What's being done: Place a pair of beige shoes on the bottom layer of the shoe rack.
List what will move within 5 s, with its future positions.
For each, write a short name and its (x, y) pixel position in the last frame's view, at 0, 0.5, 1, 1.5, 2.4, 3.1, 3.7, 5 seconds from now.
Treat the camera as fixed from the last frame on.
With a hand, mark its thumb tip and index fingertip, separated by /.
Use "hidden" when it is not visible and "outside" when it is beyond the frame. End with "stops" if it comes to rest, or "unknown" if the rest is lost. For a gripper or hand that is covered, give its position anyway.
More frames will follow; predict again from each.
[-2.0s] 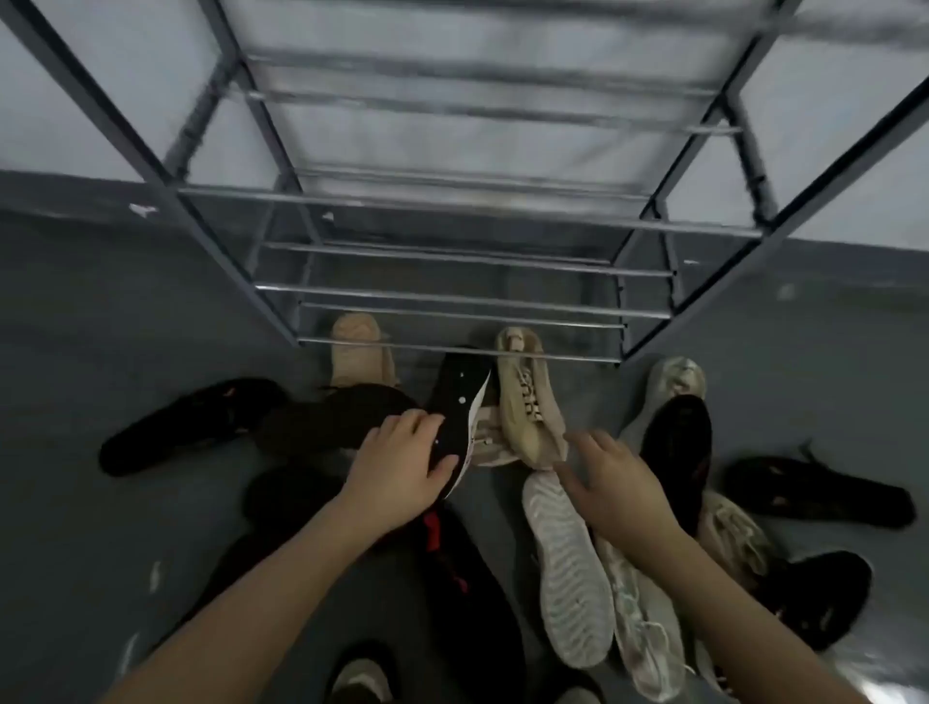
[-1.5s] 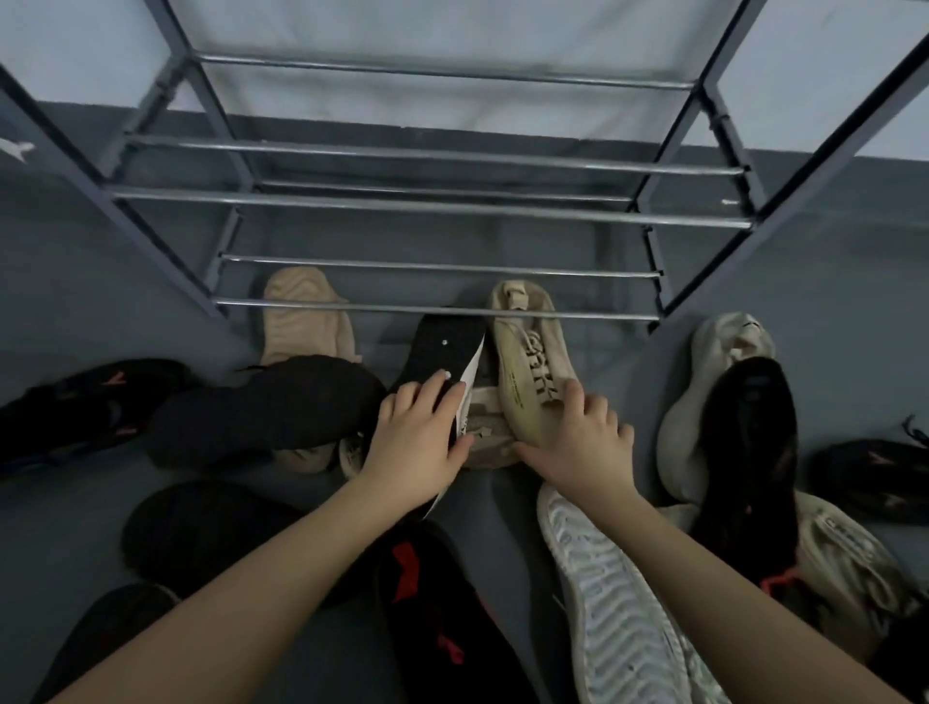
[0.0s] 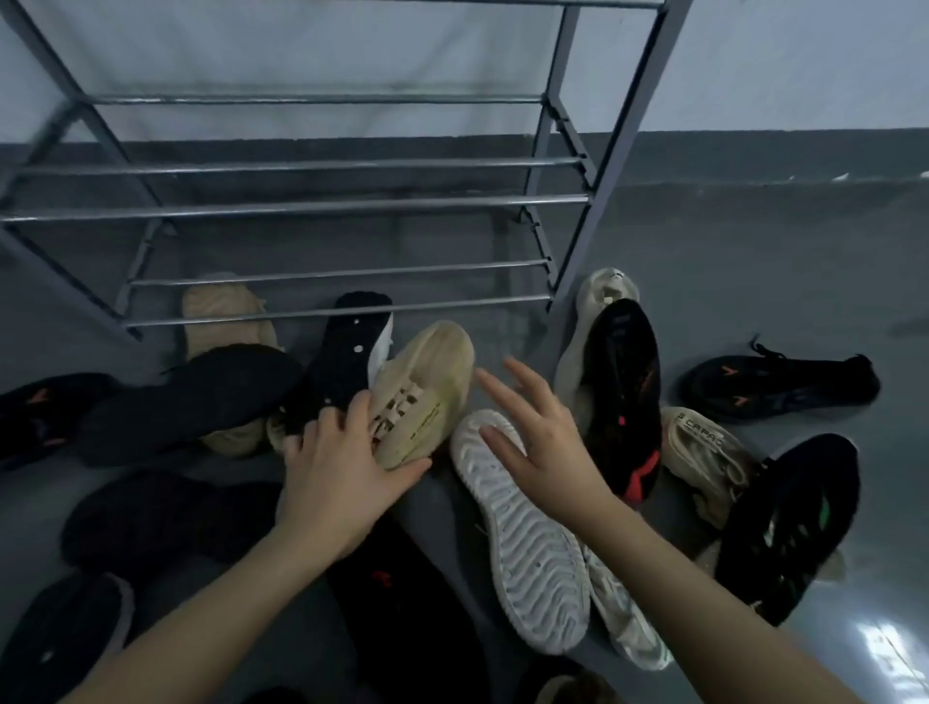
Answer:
beige knit sneaker: (411, 406) (289, 459) (203, 447) (203, 447) (203, 447) (203, 447) (203, 447) hidden
beige knit sneaker with round logo: (228, 334) (228, 334) (228, 334) (228, 334) (228, 359) (216, 412) (188, 435) (328, 418)
all-black shoe: (189, 404) (189, 404) (200, 401) (71, 483) (75, 494) stops
left hand: (428, 462)/(367, 390) (306, 452)/(287, 408) (242, 425)/(222, 340) (128, 443)/(22, 416) (233, 422)/(191, 357) (240, 464)/(185, 409) (200, 491)/(153, 438) (308, 449)/(179, 335)
right hand: (479, 426)/(475, 371) (342, 434)/(344, 398) (259, 419)/(239, 349) (201, 439)/(191, 389) (250, 407)/(249, 376) (261, 420)/(246, 373) (258, 389)/(263, 344) (342, 383)/(327, 333)

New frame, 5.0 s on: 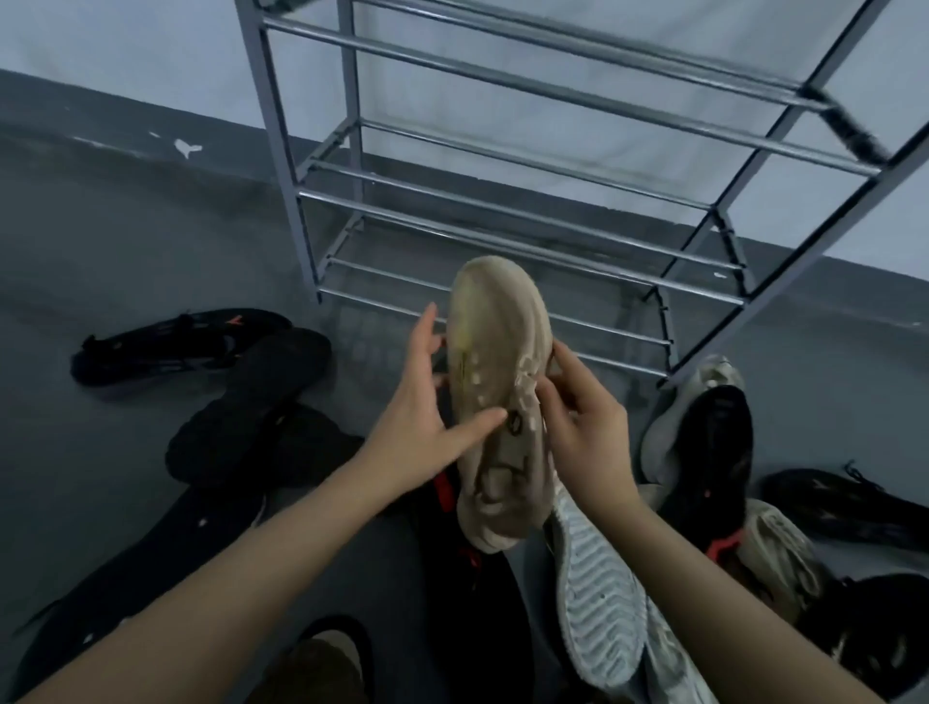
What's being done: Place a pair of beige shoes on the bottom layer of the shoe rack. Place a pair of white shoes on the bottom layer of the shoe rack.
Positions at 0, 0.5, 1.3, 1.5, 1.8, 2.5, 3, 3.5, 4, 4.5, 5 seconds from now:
beige knit sneaker: hidden (512, 447) (523, 403) (502, 350) (466, 286) (436, 256) (444, 256) (449, 253) stops
beige knit sneaker with round logo: (499, 399) (441, 447) (430, 409) (411, 328) (385, 274) (382, 247) stops
white lace-up sneaker with black sole: (483, 344) (483, 344) (483, 344) (483, 344) (483, 344) (483, 344) (462, 378) (480, 389) (473, 410) (476, 407) (485, 421)
left hand: (510, 413)/(445, 304) (450, 422)/(427, 376) (450, 487)/(413, 398) (441, 406)/(401, 327) (402, 319)/(379, 261) (402, 314)/(383, 265) (452, 327)/(464, 292) (451, 318)/(464, 284) (460, 320)/(466, 294) (496, 435)/(472, 359) (492, 480)/(487, 370)
right hand: (537, 373)/(536, 333) (517, 445)/(539, 416) (496, 485)/(523, 419) (482, 412)/(508, 354) (451, 329)/(471, 290) (444, 308)/(461, 276) (430, 387)/(470, 349) (470, 389)/(490, 363) (473, 373)/(501, 349) (501, 396)/(497, 378) (509, 454)/(514, 404)

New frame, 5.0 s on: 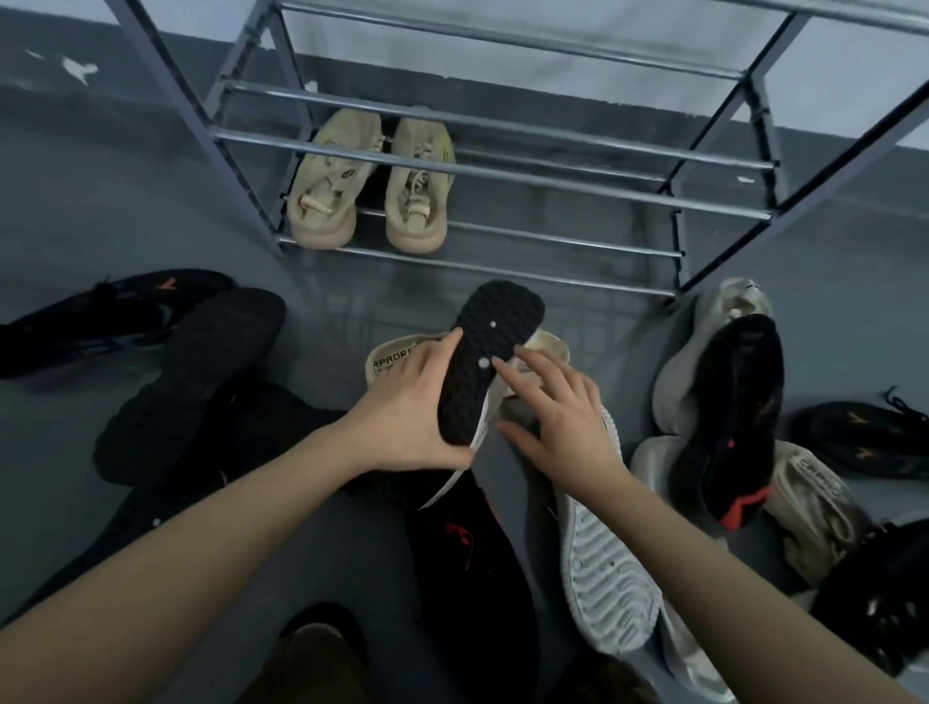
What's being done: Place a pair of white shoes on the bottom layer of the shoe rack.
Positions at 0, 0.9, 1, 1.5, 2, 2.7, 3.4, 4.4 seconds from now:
white lace-up sneaker with black sole: (467, 385) (459, 393) (451, 388) (482, 402) (490, 411) (496, 408) (496, 408) (484, 400)
white sneaker with ribbed sole: (605, 540) (605, 540) (605, 540) (605, 540) (582, 514) (602, 381) (621, 463) (582, 416)
left hand: (477, 455)/(464, 324) (442, 445)/(432, 337) (447, 415)/(431, 321) (489, 439)/(457, 387) (533, 484)/(476, 386) (565, 425)/(544, 357) (648, 561)/(650, 502) (495, 485)/(464, 400)
right hand: (497, 422)/(499, 362) (489, 420)/(493, 364) (495, 419)/(499, 370) (522, 412)/(516, 394) (581, 452)/(596, 415) (594, 389)/(700, 294) (683, 491)/(664, 444) (555, 485)/(611, 404)

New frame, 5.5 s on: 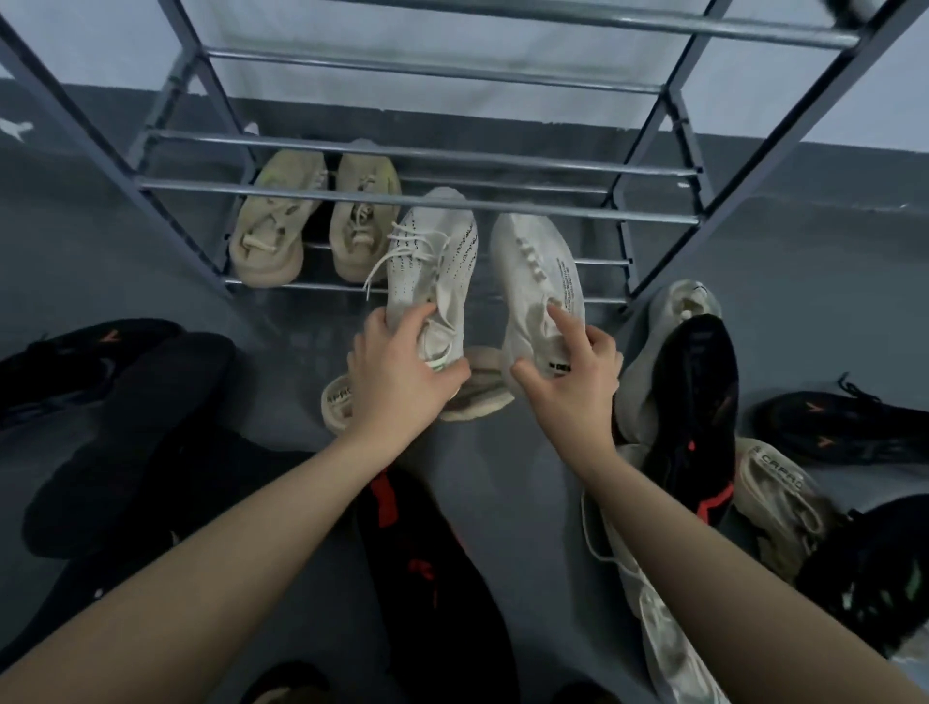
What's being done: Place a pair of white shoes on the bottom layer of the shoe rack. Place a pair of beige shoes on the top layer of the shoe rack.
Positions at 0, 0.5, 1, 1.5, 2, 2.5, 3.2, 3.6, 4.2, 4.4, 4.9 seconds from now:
white lace-up sneaker with black sole: (433, 287) (455, 215) (447, 221) stops
white sneaker with ribbed sole: (539, 302) (526, 214) (522, 221) (524, 230) stops
beige sneaker with brown patches: (443, 392) (443, 392) (443, 392) (443, 392) (443, 392) (443, 392) (443, 392) (426, 385) (473, 413) (510, 451) (533, 490)
left hand: (461, 363)/(435, 307) (477, 255)/(460, 212) (470, 287)/(456, 228) (401, 269)/(386, 232) (291, 276)/(277, 237) (297, 283)/(290, 259) (326, 315)/(313, 272) (413, 428)/(411, 357) (455, 467)/(449, 376) (488, 522)/(489, 428) (545, 541)/(519, 470)
right hand: (516, 359)/(545, 305) (503, 255)/(531, 233) (499, 280)/(519, 243) (432, 272)/(443, 234) (350, 275)/(355, 246) (355, 296)/(363, 276) (363, 305)/(362, 271) (446, 418)/(448, 383) (508, 423)/(496, 408) (545, 470)/(535, 447) (625, 594)/(698, 547)

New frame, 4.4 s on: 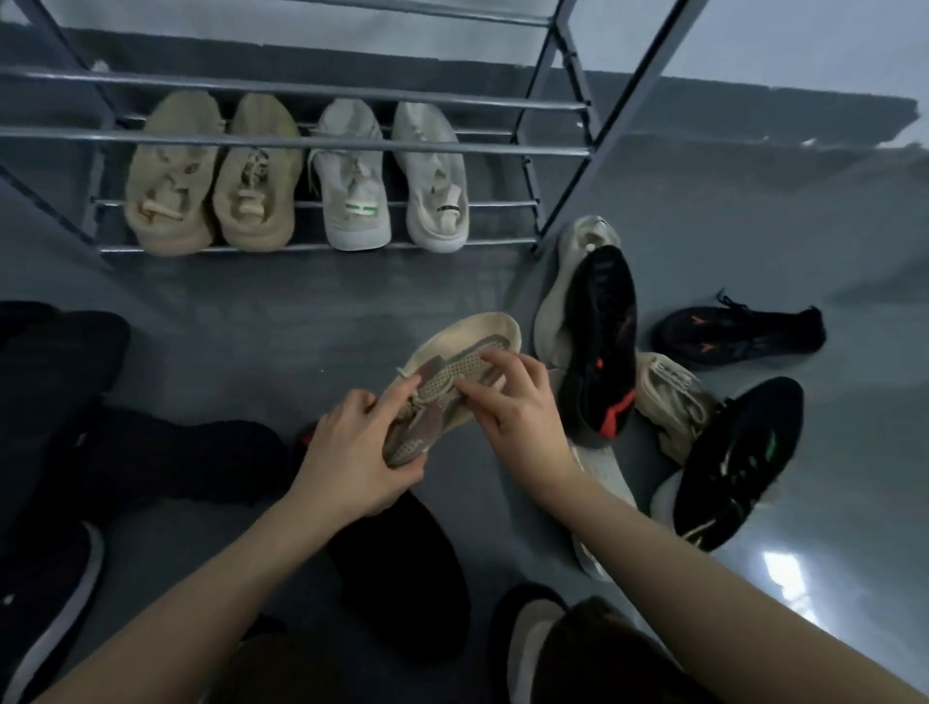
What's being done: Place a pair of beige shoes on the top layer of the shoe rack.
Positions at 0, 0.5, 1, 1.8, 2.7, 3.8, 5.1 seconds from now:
beige sneaker with brown patches: (438, 389) (468, 424) (469, 403) (466, 427) stops
beige sneaker with brown patches: (679, 406) (679, 406) (679, 406) (679, 406) (679, 406) (662, 420) (598, 322)
black sneaker with red heel stripe: (599, 345) (599, 345) (601, 339) (431, 352) (389, 352) (410, 342) (410, 342)
black sneaker with green accents: (736, 462) (736, 462) (736, 462) (736, 462) (736, 462) (731, 434) (683, 435)
left hand: (424, 455)/(415, 369) (480, 467)/(450, 407) (487, 450)/(459, 373) (454, 364)/(457, 317) (518, 396)/(493, 345) (552, 386)/(553, 348) (626, 373)/(585, 281)
right hand: (472, 401)/(461, 381) (555, 499)/(611, 450) (556, 409)/(612, 359) (467, 440)/(456, 390) (554, 335)/(590, 306) (614, 400)/(611, 387) (650, 308)/(642, 288)

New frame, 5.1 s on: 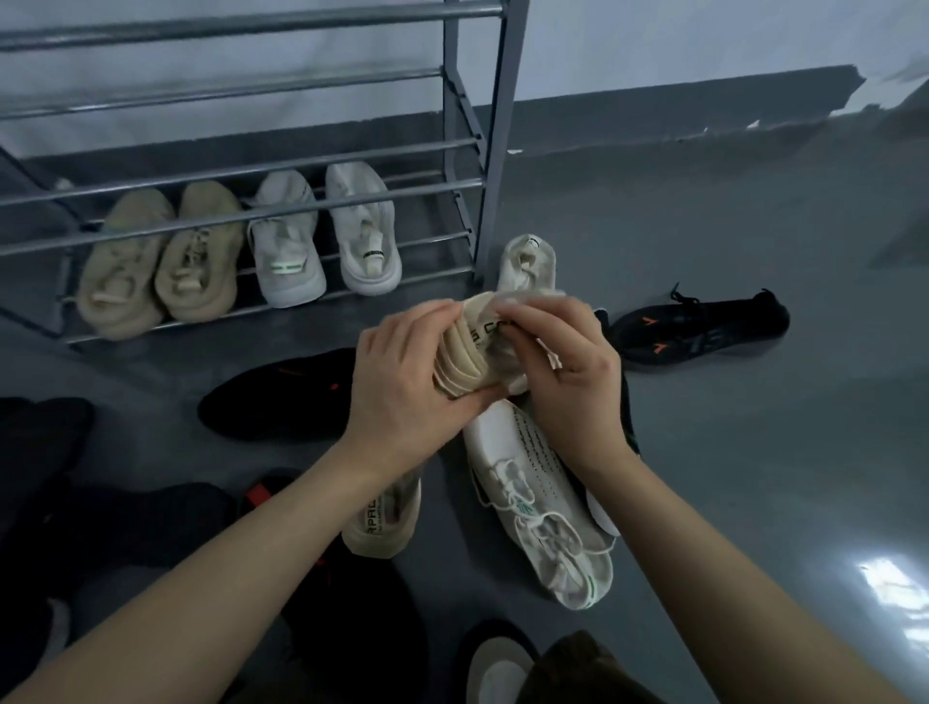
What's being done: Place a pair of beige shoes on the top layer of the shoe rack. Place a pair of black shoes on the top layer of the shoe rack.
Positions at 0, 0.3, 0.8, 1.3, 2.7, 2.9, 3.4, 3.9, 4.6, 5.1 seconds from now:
beige sneaker with brown patches: (388, 486) (388, 486) (390, 455) (393, 458) (72, 181) outside outside outside outside outside
beige sneaker with brown patches: (496, 343) (488, 422) (482, 419) (483, 438) (275, 103) outside outside outside outside outside
left hand: (508, 391)/(456, 308) (476, 495)/(439, 445) (417, 538)/(390, 445) (420, 540)/(405, 454) (245, 331)/(148, 177) (81, 255)/outside outside outside outside outside
right hand: (511, 326)/(501, 307) (486, 434)/(483, 421) (413, 475)/(480, 414) (462, 531)/(500, 444) (311, 285)/(337, 153) (148, 188)/(160, 58) outside outside outside outside

